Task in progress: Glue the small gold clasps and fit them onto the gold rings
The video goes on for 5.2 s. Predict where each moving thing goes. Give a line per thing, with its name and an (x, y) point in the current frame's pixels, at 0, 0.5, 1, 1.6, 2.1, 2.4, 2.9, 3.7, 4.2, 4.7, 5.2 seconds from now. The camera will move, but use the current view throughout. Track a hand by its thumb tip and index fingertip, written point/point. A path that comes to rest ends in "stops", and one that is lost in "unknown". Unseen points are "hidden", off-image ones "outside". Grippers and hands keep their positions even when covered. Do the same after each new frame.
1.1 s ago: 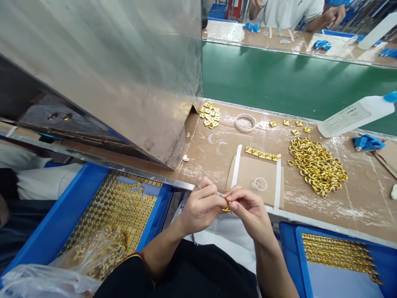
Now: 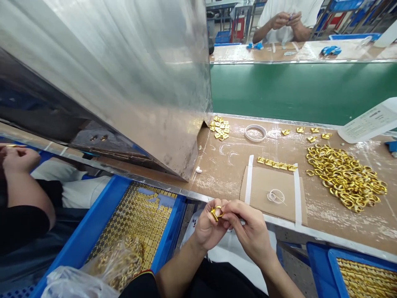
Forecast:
gold ring with clasp: (216, 214) (219, 221) (224, 235) (224, 242) (224, 231) (224, 229) (221, 234) (221, 231) (220, 220) (220, 217) (218, 213)
left hand: (216, 217)/(213, 216) (222, 234)/(212, 223) (230, 251)/(219, 233) (230, 263)/(219, 238) (226, 245)/(220, 231) (224, 239)/(220, 230) (223, 242)/(217, 232) (228, 239)/(220, 231) (221, 222)/(217, 223) (218, 218)/(219, 222) (214, 212)/(220, 218)
right hand: (223, 210)/(219, 215) (225, 219)/(222, 221) (226, 228)/(226, 234) (225, 233)/(224, 240) (230, 226)/(227, 228) (230, 225)/(228, 229) (226, 230)/(224, 234) (226, 230)/(225, 236) (225, 219)/(224, 223) (224, 219)/(223, 222) (224, 215)/(220, 221)

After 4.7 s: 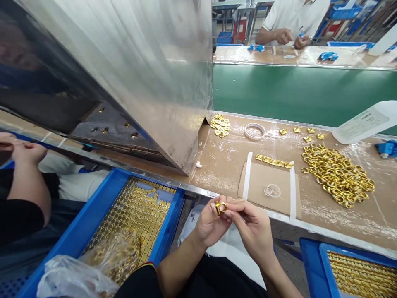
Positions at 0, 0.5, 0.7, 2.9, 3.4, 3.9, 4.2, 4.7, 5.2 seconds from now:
gold ring with clasp: (220, 208) (219, 204) (218, 203) hidden hidden (219, 241) (221, 241) (225, 241) (227, 238)

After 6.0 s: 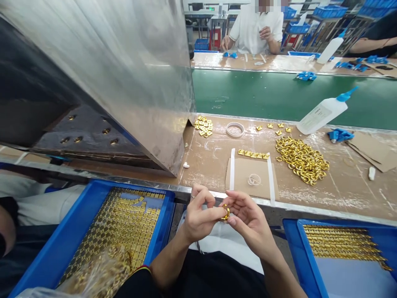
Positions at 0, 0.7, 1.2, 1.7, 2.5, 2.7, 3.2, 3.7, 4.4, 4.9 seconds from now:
gold ring with clasp: (226, 214) (230, 212) (227, 216) (226, 221) (220, 209) (220, 205) (209, 220) (206, 228) (205, 230) (203, 230)
left hand: (224, 209)/(226, 215) (229, 213)/(230, 212) (227, 214)/(227, 217) (228, 224)/(230, 216) (218, 215)/(225, 202) (219, 209)/(225, 200) (183, 183)/(221, 184) (184, 190)/(234, 202) (181, 198)/(231, 221) (185, 196)/(228, 220)
right hand: (228, 217)/(227, 194) (233, 214)/(229, 198) (230, 210)/(227, 210) (232, 224)/(226, 213) (222, 216)/(218, 217) (223, 213)/(219, 218) (214, 225)/(212, 235) (208, 225)/(207, 240) (208, 225)/(203, 242) (206, 225)/(204, 242)

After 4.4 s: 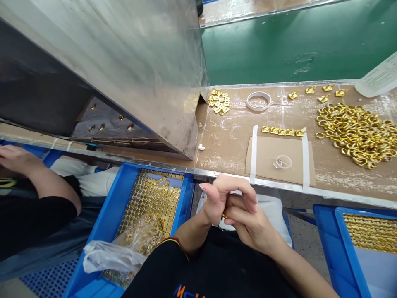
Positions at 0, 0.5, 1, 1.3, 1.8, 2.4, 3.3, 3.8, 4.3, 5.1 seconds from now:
gold ring with clasp: (224, 216) (221, 215) (222, 208) (221, 207) (220, 204) (224, 199) (227, 203) stops
left hand: (194, 185)/(255, 211) (198, 183)/(250, 209) (204, 173)/(245, 199) (204, 172)/(244, 197) (203, 170)/(245, 193) (204, 162)/(250, 186) (211, 164)/(254, 192) (210, 165)/(250, 193) (209, 165)/(251, 192) (206, 164)/(250, 190)
right hand: (227, 212)/(222, 228) (225, 211)/(223, 227) (224, 203)/(222, 218) (222, 204)/(223, 218) (221, 201)/(224, 216) (225, 197)/(229, 211) (228, 201)/(234, 216) (227, 202)/(231, 216) (226, 203)/(230, 215) (224, 202)/(227, 214)

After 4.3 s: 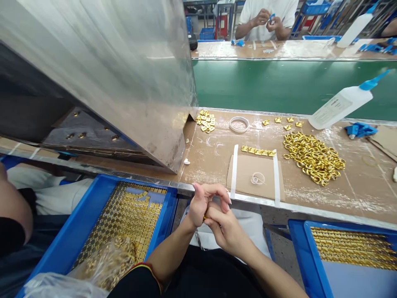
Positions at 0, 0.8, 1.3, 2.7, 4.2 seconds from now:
left hand: (191, 179)/(229, 206) (189, 178)/(228, 204) (183, 184)/(231, 210) (205, 228)/(215, 206) (176, 192)/(223, 196)
right hand: (205, 217)/(209, 230) (204, 216)/(206, 229) (204, 219)/(204, 233) (215, 219)/(208, 225) (206, 226)/(203, 235)

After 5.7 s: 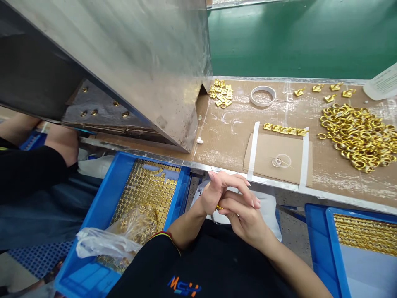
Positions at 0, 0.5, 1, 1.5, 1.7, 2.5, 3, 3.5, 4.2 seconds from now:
gold ring with clasp: (220, 207) (231, 193) (236, 190) (237, 186) (239, 183) (238, 183) (236, 180) (236, 185) (237, 183)
left hand: (206, 168)/(248, 210) (222, 183)/(243, 178) (241, 207)/(240, 185) (235, 191)/(235, 185) (236, 190)/(236, 182) (233, 190)/(235, 180) (230, 183)/(235, 174) (240, 196)/(236, 177) (239, 194)/(240, 175)
right hand: (223, 202)/(217, 214) (230, 198)/(228, 204) (237, 193)/(236, 189) (240, 193)/(242, 187) (242, 190)/(240, 190) (242, 185)/(239, 193) (240, 189)/(237, 174) (240, 190)/(235, 184) (241, 190)/(241, 181)

